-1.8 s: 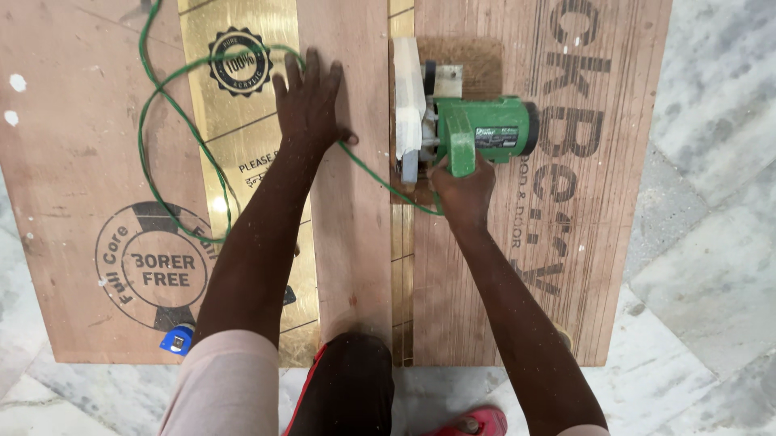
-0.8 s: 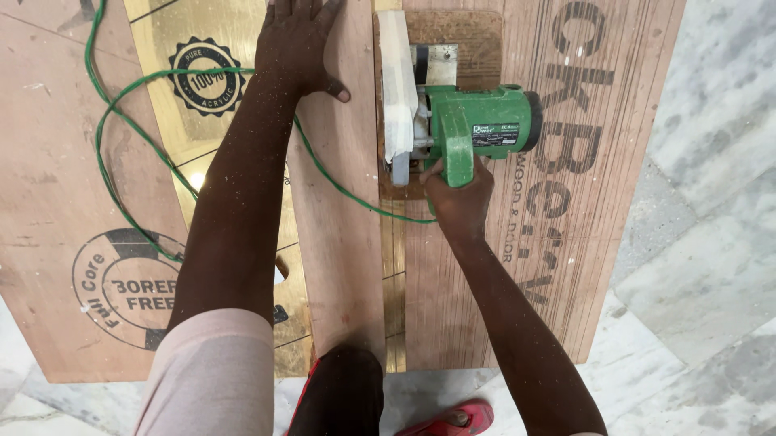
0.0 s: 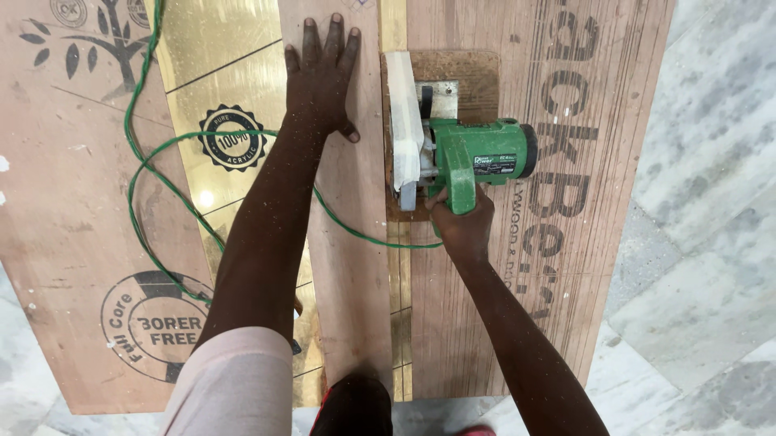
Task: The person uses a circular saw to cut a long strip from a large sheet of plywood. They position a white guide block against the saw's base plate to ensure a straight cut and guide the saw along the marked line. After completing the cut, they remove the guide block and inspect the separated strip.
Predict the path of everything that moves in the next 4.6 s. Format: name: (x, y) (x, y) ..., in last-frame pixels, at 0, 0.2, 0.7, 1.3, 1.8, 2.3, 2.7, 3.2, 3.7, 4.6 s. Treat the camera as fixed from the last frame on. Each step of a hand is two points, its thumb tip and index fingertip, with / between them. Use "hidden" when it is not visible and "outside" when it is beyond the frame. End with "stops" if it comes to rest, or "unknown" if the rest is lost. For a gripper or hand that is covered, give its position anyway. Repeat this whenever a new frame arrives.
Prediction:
green circular saw: (453, 148) (454, 139) (454, 107) (453, 69) (453, 45) (453, 40) (450, 30) (449, 17) outside outside
green power cord: (188, 136) (188, 136) (188, 136) (188, 136) (188, 136) (188, 136) (188, 136) (188, 136) (179, 149) (186, 33)
left hand: (355, 137)/(351, 28) (357, 137)/(352, 25) (360, 137)/(354, 24) (358, 136)/(353, 22) (358, 131)/(356, 19) (357, 126)/(356, 17) (352, 101)/(354, 1) (353, 131)/(352, 19) (369, 159)/(375, 128) outside
right hand: (435, 204)/(440, 197) (435, 198)/(440, 191) (436, 171)/(441, 163) (435, 136)/(442, 128) (434, 119)/(441, 108) (433, 112)/(438, 100) (433, 102)/(437, 92) (439, 91)/(440, 83) (438, 63)/(441, 53) (431, 8)/outside

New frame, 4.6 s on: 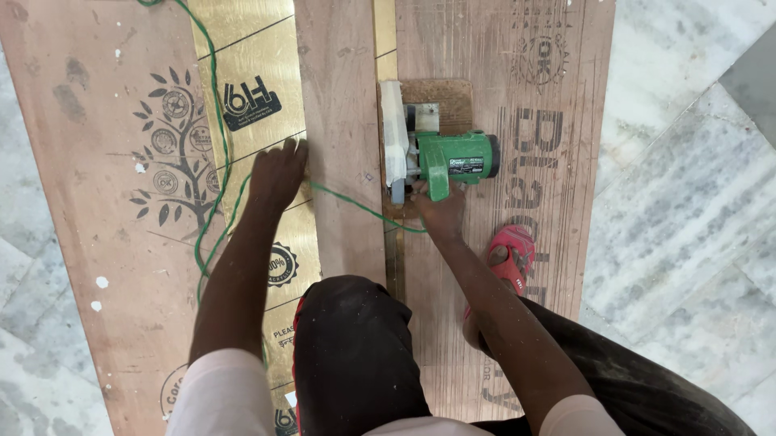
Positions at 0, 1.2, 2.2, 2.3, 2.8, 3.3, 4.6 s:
green circular saw: (433, 151) (433, 94) (433, 64) (433, 58) (432, 27) (431, 0) outside
green power cord: (242, 188) (266, 141) (265, 142) (265, 143) (258, 139) (242, 103) (231, 6)
left hand: (302, 172)/(301, 143) (327, 152)/(336, 74) (328, 155)/(335, 76) (327, 152)/(336, 74) (327, 134)/(334, 69) (315, 49)/(307, 36) outside
right hand: (417, 196)/(422, 191) (420, 142)/(420, 139) (417, 113)/(419, 111) (416, 106)/(418, 104) (416, 76)/(417, 74) (416, 49)/(419, 45) outside

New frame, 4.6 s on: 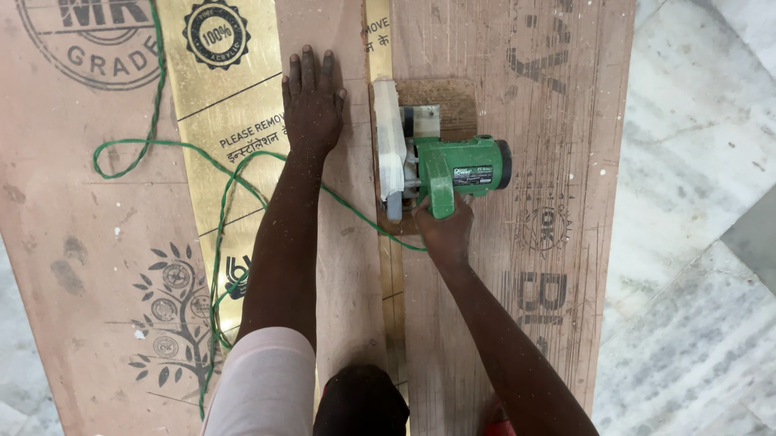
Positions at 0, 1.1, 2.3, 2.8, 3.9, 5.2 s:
green circular saw: (434, 160) (434, 115) (430, 66) (431, 42) outside outside
left hand: (342, 90)/(327, 52) (347, 52)/(338, 19) (339, 8)/outside (335, 9)/outside (339, 14)/outside (350, 11)/outside
right hand: (420, 208)/(422, 204) (416, 169)/(418, 165) (417, 124)/(418, 118) (417, 103)/(417, 97) (411, 40)/(417, 31) (409, 3)/outside

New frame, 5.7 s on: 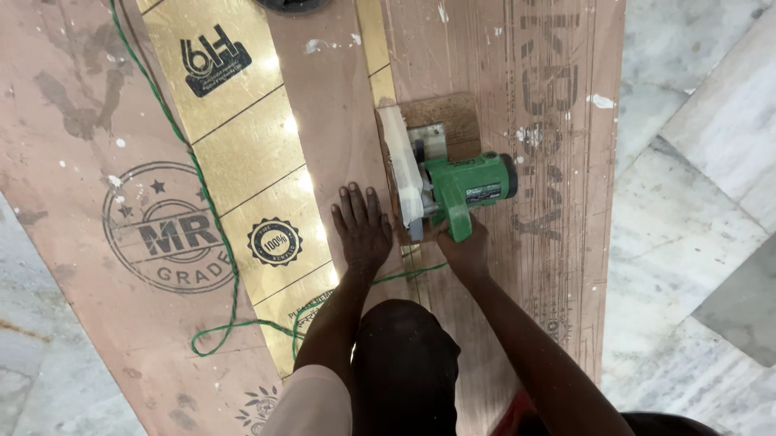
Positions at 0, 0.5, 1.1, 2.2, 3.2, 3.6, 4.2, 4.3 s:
green circular saw: (443, 179) (444, 167) (441, 144) (434, 90) (426, 31) (423, 1) outside outside
green power cord: (296, 317) (296, 317) (280, 330) (252, 238) (142, 107) stops
left hand: (384, 215)/(368, 188) (383, 219)/(368, 193) (377, 251)/(374, 236) (341, 182)/(323, 100) (315, 54)/(297, 4) outside outside outside
right hand: (441, 232)/(442, 227) (440, 216)/(441, 210) (431, 189)/(434, 186) (424, 142)/(429, 135) (418, 89)/(419, 85) (415, 68)/(415, 63) (413, 46)/(414, 36) (413, 42)/(413, 32)

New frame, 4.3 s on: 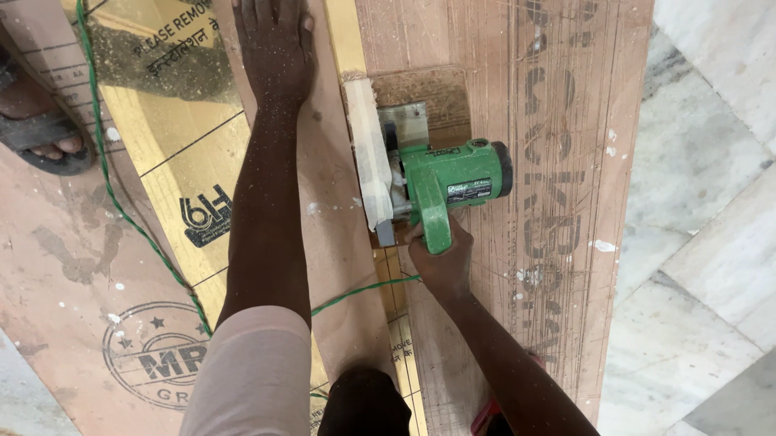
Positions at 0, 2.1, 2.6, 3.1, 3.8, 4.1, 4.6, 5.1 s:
green circular saw: (424, 171) (414, 96) (411, 77) (406, 54) outside outside outside outside
right hand: (415, 238)/(416, 232) (407, 175)/(408, 165) (403, 156)/(405, 145) (401, 135)/(402, 123) (395, 81)/(395, 70) (391, 53)/(391, 41) (384, 15)/(383, 1) outside

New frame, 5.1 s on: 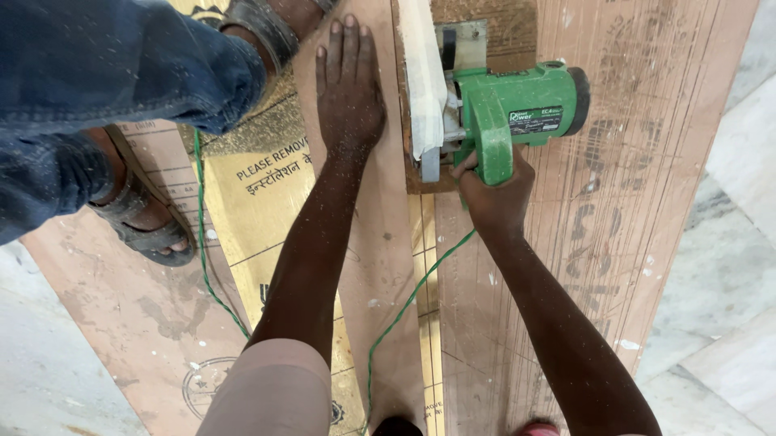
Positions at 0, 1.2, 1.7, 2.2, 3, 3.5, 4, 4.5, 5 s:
green circular saw: (483, 102) outside outside outside outside outside outside outside outside
right hand: (464, 172)/(466, 166) (469, 76)/(470, 59) (465, 33)/(469, 16) outside outside outside outside outside outside

